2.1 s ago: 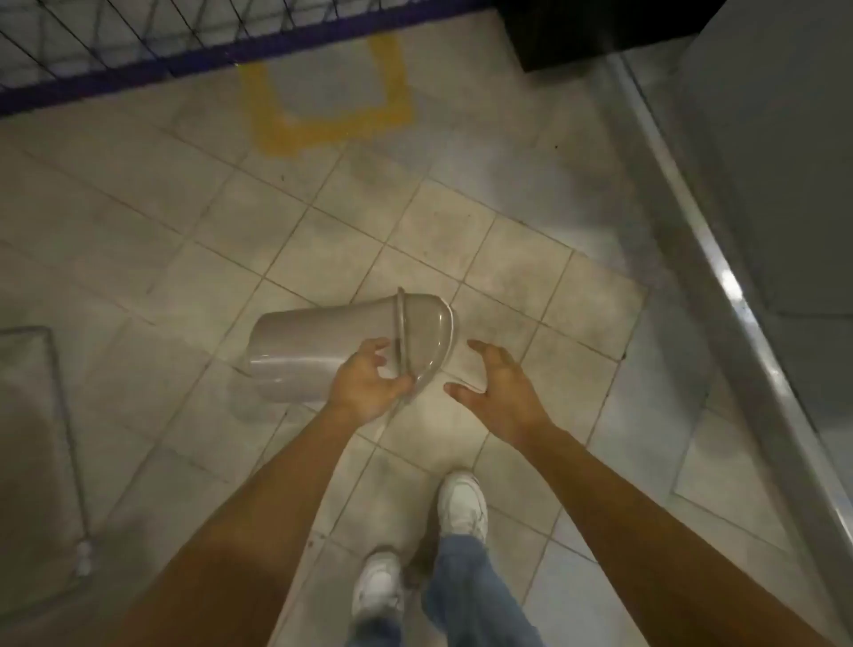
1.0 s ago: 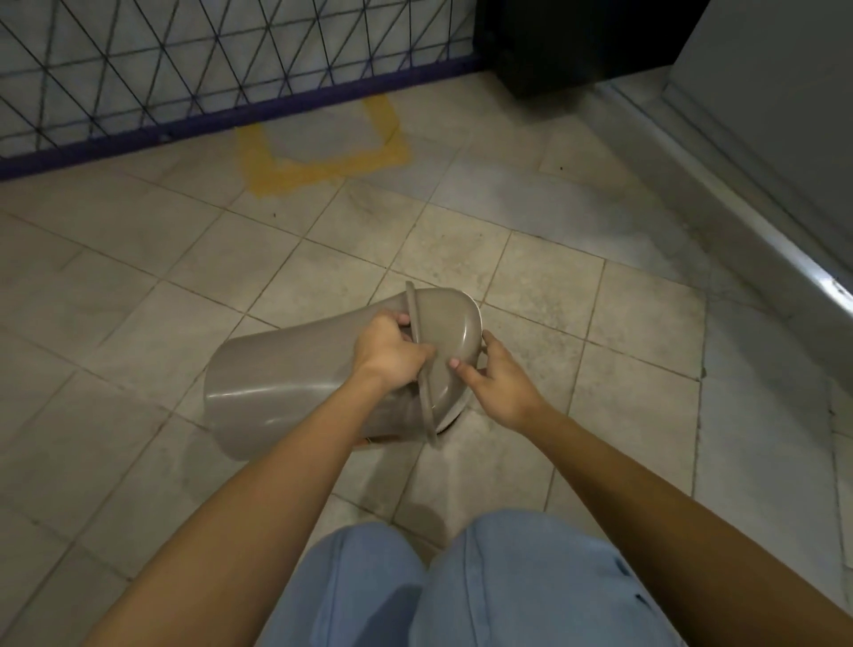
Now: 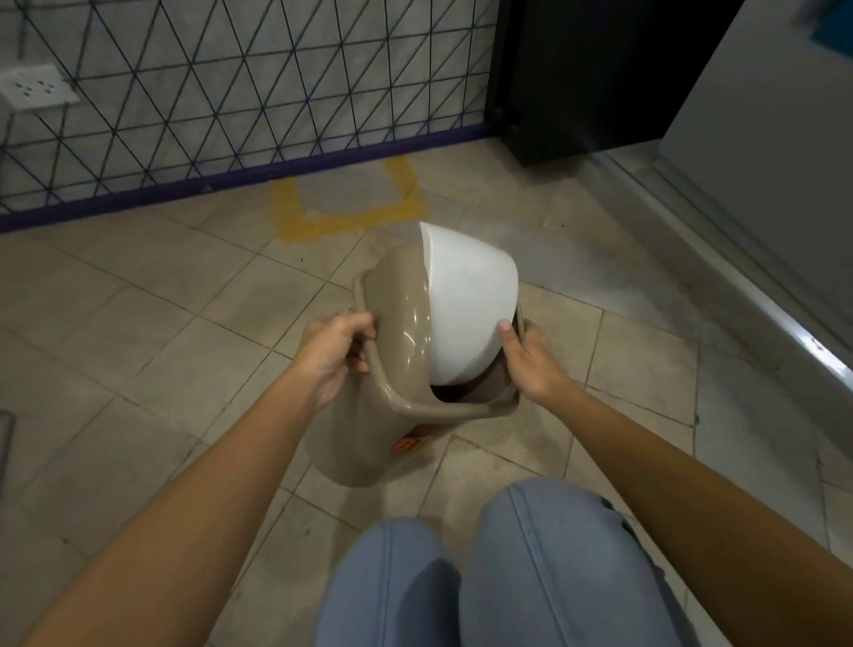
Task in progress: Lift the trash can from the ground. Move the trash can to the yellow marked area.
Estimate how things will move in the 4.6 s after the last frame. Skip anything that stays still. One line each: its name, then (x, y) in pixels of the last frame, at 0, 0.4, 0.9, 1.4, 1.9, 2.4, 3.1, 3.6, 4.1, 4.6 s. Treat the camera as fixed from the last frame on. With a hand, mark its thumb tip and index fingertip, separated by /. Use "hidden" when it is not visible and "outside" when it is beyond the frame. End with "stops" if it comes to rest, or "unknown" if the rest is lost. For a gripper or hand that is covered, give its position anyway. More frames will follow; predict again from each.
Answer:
beige trash can with white swing lid: (409, 364) (423, 361) (426, 357) (427, 359) (426, 349) (413, 305) (401, 259) (374, 232) (357, 209) (354, 190)
left hand: (373, 336)/(369, 330) (350, 346)/(345, 339) (337, 377)/(344, 342) (364, 398)/(345, 334) (397, 419)/(357, 327) (385, 352)/(341, 292) (381, 295)/(342, 250) (348, 261)/(312, 218) (330, 234)/(293, 200) (327, 211)/(291, 181)
right hand: (501, 316)/(515, 319) (494, 307)/(508, 323) (477, 324)/(512, 313) (466, 411)/(501, 332) (467, 408)/(490, 320) (449, 349)/(474, 281) (439, 286)/(456, 226) (402, 254)/(419, 202) (380, 226)/(398, 181) (376, 204)/(394, 164)

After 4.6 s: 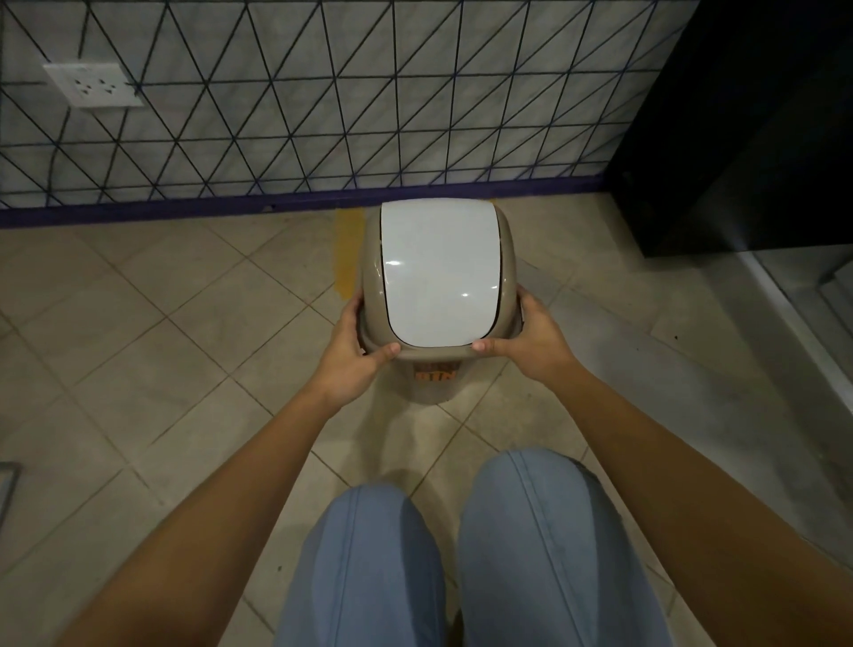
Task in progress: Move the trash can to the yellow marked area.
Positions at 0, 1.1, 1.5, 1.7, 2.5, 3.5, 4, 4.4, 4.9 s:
beige trash can with white swing lid: (439, 297) (445, 250) (441, 236) (439, 235) (439, 230) (440, 213) (434, 214) (435, 206) (431, 186)
left hand: (401, 344)/(363, 288) (432, 297)/(366, 213) (427, 283)/(367, 202) (423, 280)/(364, 219) (408, 273)/(364, 225) (413, 249)/(372, 208) (407, 257)/(365, 215) (412, 250)/(368, 205) (409, 224)/(368, 185)
right hand: (468, 349)/(498, 283) (470, 301)/(514, 207) (465, 286)/(508, 201) (464, 280)/(497, 232) (472, 274)/(507, 248) (476, 251)/(504, 228) (465, 260)/(503, 224) (467, 248)/(504, 200) (454, 227)/(478, 178)

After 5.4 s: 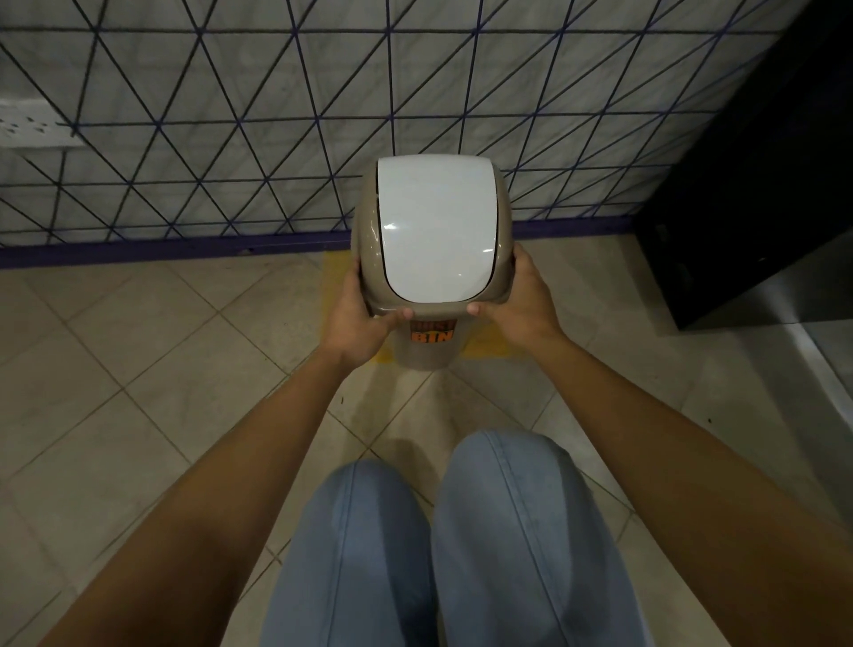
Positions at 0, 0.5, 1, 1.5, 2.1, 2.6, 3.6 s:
beige trash can with white swing lid: (432, 259) (436, 231) (437, 213) (431, 195) stops
left hand: (416, 311)/(372, 248) (418, 280)/(372, 224) (415, 263)/(370, 214) (409, 240)/(368, 199) (402, 238)/(362, 191) stops
right hand: (462, 308)/(496, 237) (464, 274)/(504, 213) (466, 258)/(501, 206) (462, 237)/(499, 200) (461, 232)/(497, 188) (460, 235)/(496, 185) (459, 234)/(494, 173)

